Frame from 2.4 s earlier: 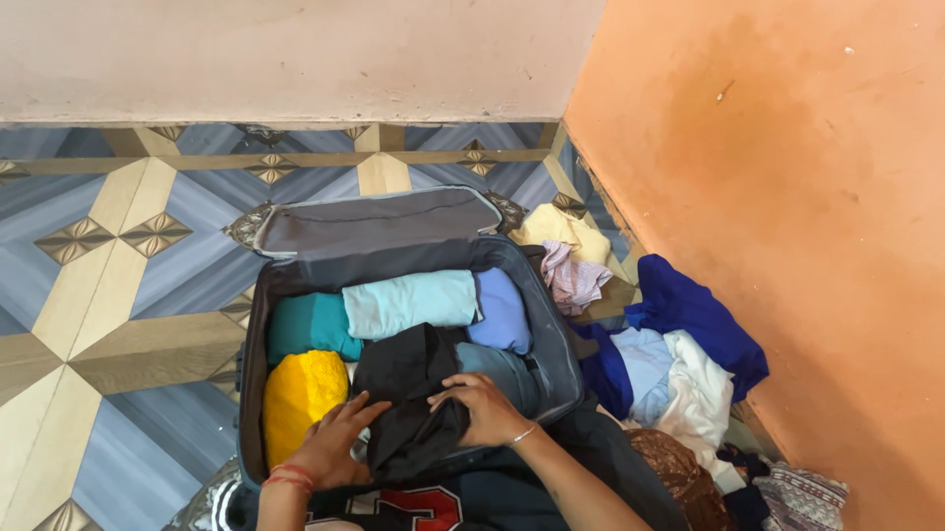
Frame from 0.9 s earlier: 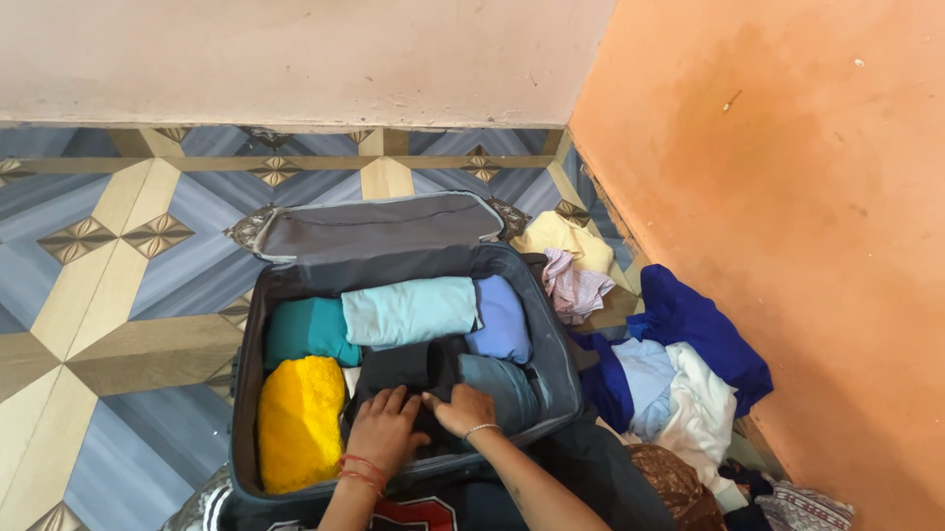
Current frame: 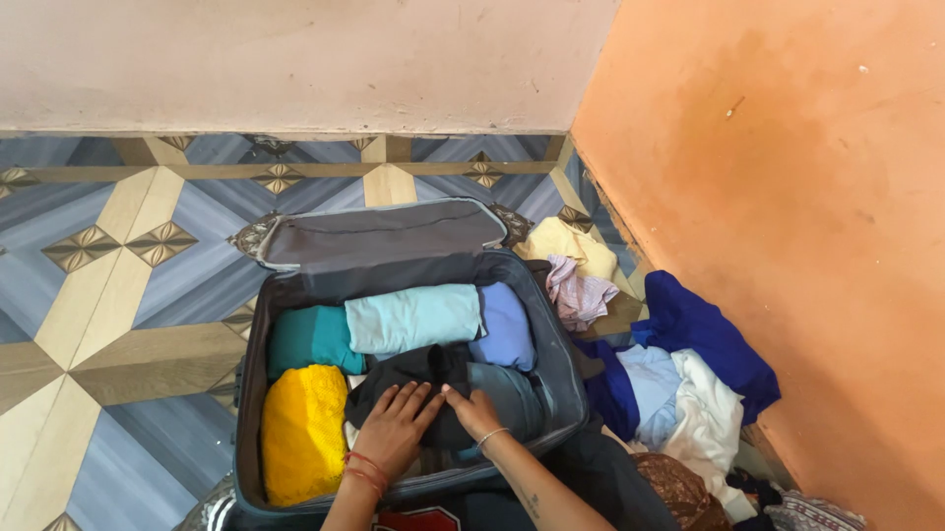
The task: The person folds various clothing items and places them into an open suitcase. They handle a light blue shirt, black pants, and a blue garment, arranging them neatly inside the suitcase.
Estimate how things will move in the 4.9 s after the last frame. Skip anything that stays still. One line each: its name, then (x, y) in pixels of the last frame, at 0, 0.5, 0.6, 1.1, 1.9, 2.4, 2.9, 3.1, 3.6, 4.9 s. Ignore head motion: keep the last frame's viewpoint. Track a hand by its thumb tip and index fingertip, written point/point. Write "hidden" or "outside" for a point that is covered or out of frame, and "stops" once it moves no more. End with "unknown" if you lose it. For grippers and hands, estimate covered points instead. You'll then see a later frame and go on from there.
black pants: (411, 386) (410, 382) (408, 381) (371, 359) (406, 408) (424, 403) (425, 410) (414, 402) (418, 412) (408, 396)
left hand: (419, 430)/(443, 386) (412, 430)/(418, 373) (411, 423)/(408, 370) (369, 370)/(347, 362) (402, 390)/(409, 380) (404, 373)/(420, 366) (401, 382)/(417, 374) (400, 381)/(408, 376) (414, 389)/(419, 382) (393, 379)/(403, 363)
right hand: (445, 386)/(450, 407) (451, 381)/(442, 387) (450, 392)/(445, 373) (425, 421)/(469, 351) (421, 430)/(434, 358) (449, 408)/(438, 373) (454, 408)/(434, 383) (443, 386)/(435, 380) (423, 415)/(444, 366) (405, 448)/(446, 355)

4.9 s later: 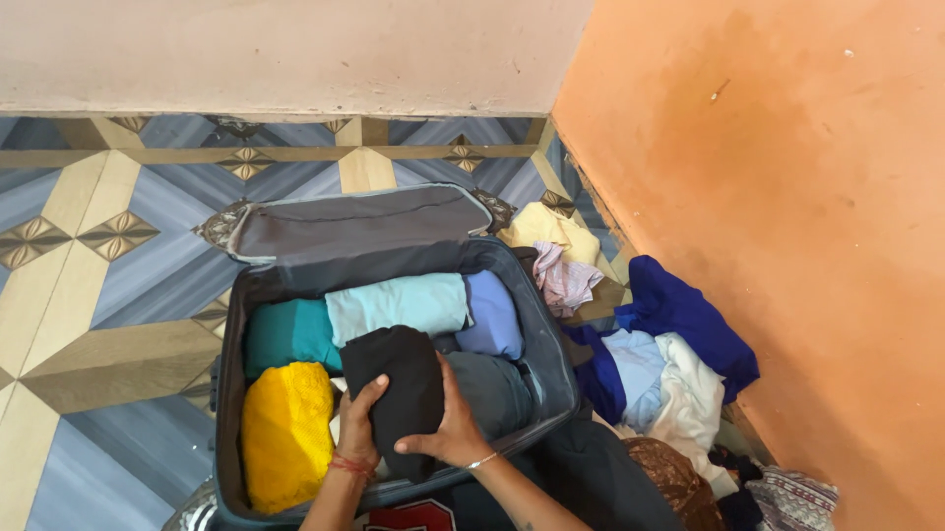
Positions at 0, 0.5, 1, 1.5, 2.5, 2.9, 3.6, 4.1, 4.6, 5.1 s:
black pants: (397, 395) (411, 390) (514, 357) (504, 367) (504, 369) (500, 369) (502, 374) (500, 374) (512, 379) (512, 379)
left hand: (381, 379)/(389, 362) (391, 369)/(392, 360) (367, 364)/(372, 363) (385, 375)/(389, 371) (388, 376)/(391, 371) (420, 409)/(403, 379) (409, 465)/(399, 399) (409, 462)/(396, 395) (402, 457)/(396, 403) (402, 456)/(395, 401)
right hand: (397, 450)/(434, 352) (421, 414)/(433, 367) (511, 374)/(533, 347) (513, 383)/(513, 376) (504, 380)/(525, 334) (477, 394)/(493, 332) (482, 396)/(498, 337) (484, 413)/(495, 342) (578, 359)/(581, 335) (582, 380)/(596, 380)

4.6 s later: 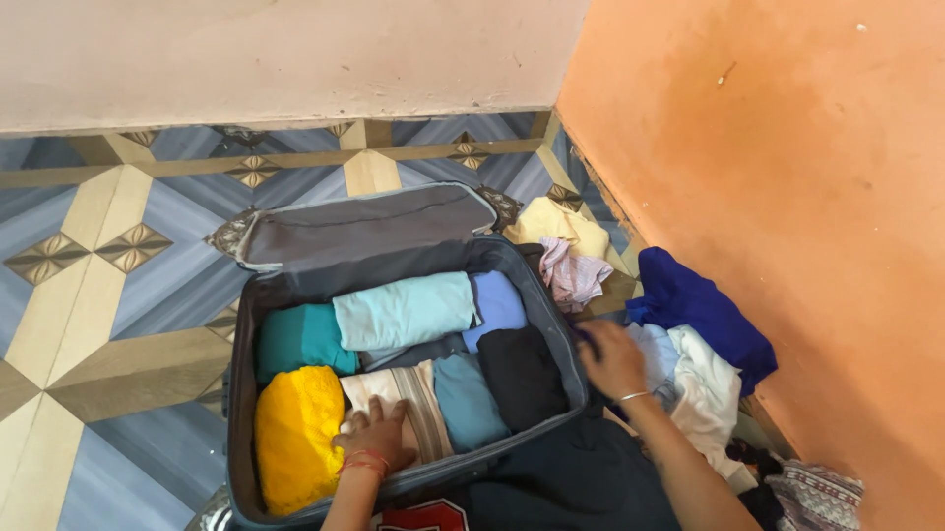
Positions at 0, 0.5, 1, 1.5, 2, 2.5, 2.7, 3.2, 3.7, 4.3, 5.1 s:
royal blue garment with gold trim: (694, 311) (694, 311) (685, 304) (656, 321) (588, 332) (474, 350) (470, 349) (471, 343) (483, 341) (443, 367) (481, 347)
left hand: (413, 456)/(404, 402) (413, 454)/(404, 400) (413, 452)/(402, 398) (413, 456)/(403, 403) (414, 452)/(406, 401) (392, 430)/(382, 412) (383, 417)/(372, 402) (296, 384)/(289, 358) (269, 388)/(282, 368) (218, 392)/(236, 365) (265, 375)/(244, 373)
right hand: (586, 349)/(589, 325) (593, 369)/(607, 368) (622, 354)/(618, 354) (743, 270)/(741, 269) unknown

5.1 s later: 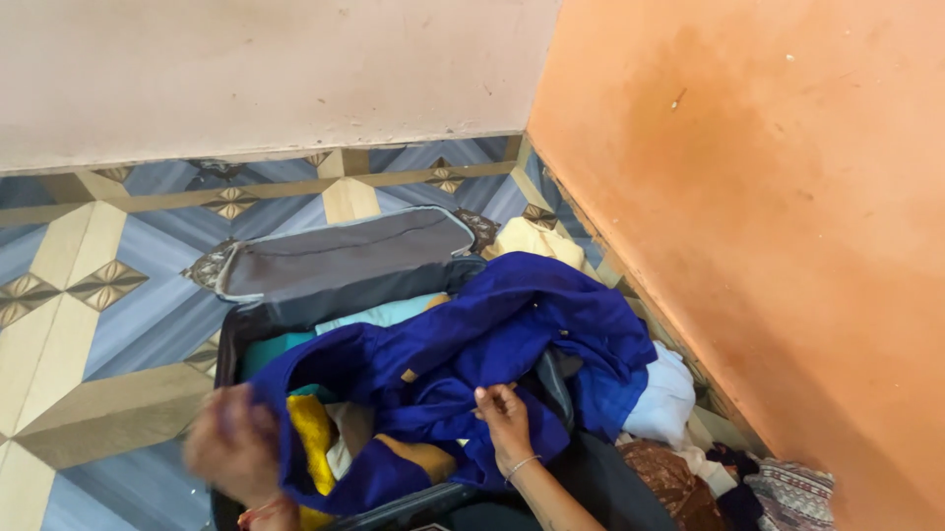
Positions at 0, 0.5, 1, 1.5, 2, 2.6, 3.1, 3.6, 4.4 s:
royal blue garment with gold trim: (465, 361) (457, 365) (454, 369) (453, 367) (450, 367) (451, 373) (454, 376) (464, 354) (363, 352)
left hand: (258, 399)/(238, 397) (333, 421)/(329, 410) (421, 410)/(407, 371) (414, 405)/(401, 370) (394, 398)/(351, 368) (434, 435)/(443, 396) (458, 459)/(438, 392) (384, 381)/(398, 350) (146, 375)/(155, 327)
right hand: (478, 392)/(479, 396) (473, 415)/(461, 383) (471, 412)/(488, 408) (478, 422)/(462, 399) (480, 422)/(461, 405) (484, 404)/(480, 409) (479, 417)/(473, 408) (496, 384)/(495, 356) (564, 433)/(537, 421)

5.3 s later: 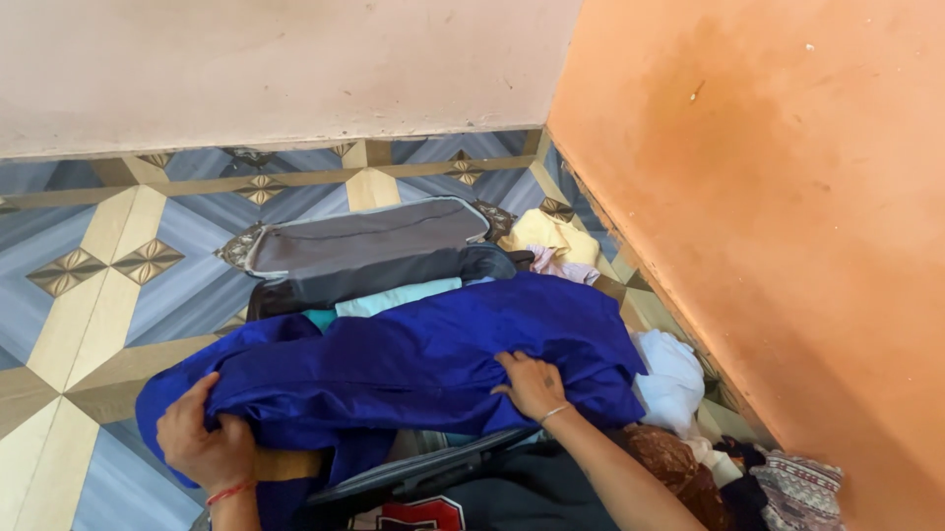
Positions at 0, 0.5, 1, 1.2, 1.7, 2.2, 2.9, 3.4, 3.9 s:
royal blue garment with gold trim: (399, 361) (390, 361) (386, 356) (385, 345) (391, 361) (346, 336) (402, 362) (400, 354) (405, 323)
left hand: (219, 413)/(218, 380) (214, 411)/(211, 381) (223, 406)/(221, 375) (223, 409)/(217, 379) (203, 415)/(195, 383) (239, 365)/(232, 356) (386, 406)/(391, 384) (389, 398)/(396, 375) (413, 390)/(407, 375)
right hand: (499, 390)/(497, 356) (531, 282)/(536, 276) (547, 277)/(545, 267) (519, 290)/(520, 275) (489, 414)/(493, 359) (575, 260)/(568, 253) (665, 343)/(657, 330) (471, 414)/(460, 350) (446, 308)/(426, 283)

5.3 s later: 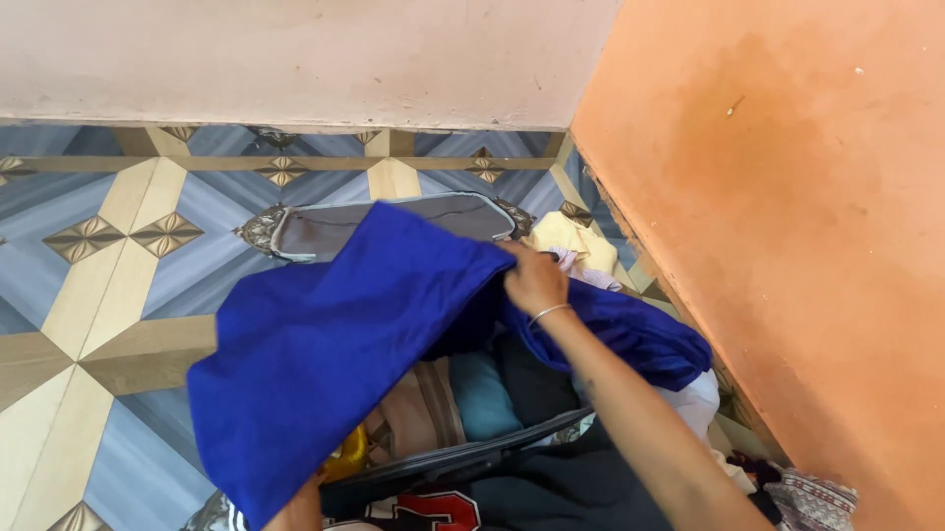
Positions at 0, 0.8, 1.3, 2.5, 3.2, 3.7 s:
royal blue garment with gold trim: (413, 302) (388, 395) (464, 358) (469, 349) (474, 371) (477, 362)
left hand: (308, 357)/(276, 332) (358, 351)/(336, 306) (428, 400)/(433, 378) (411, 390)/(405, 382) (348, 379)/(289, 381) (343, 364)/(296, 338)
right hand: (511, 273)/(495, 245) (458, 452)/(425, 416) (556, 350)/(526, 352) (440, 399)/(443, 389) (541, 343)/(563, 313) (416, 470)/(434, 388)

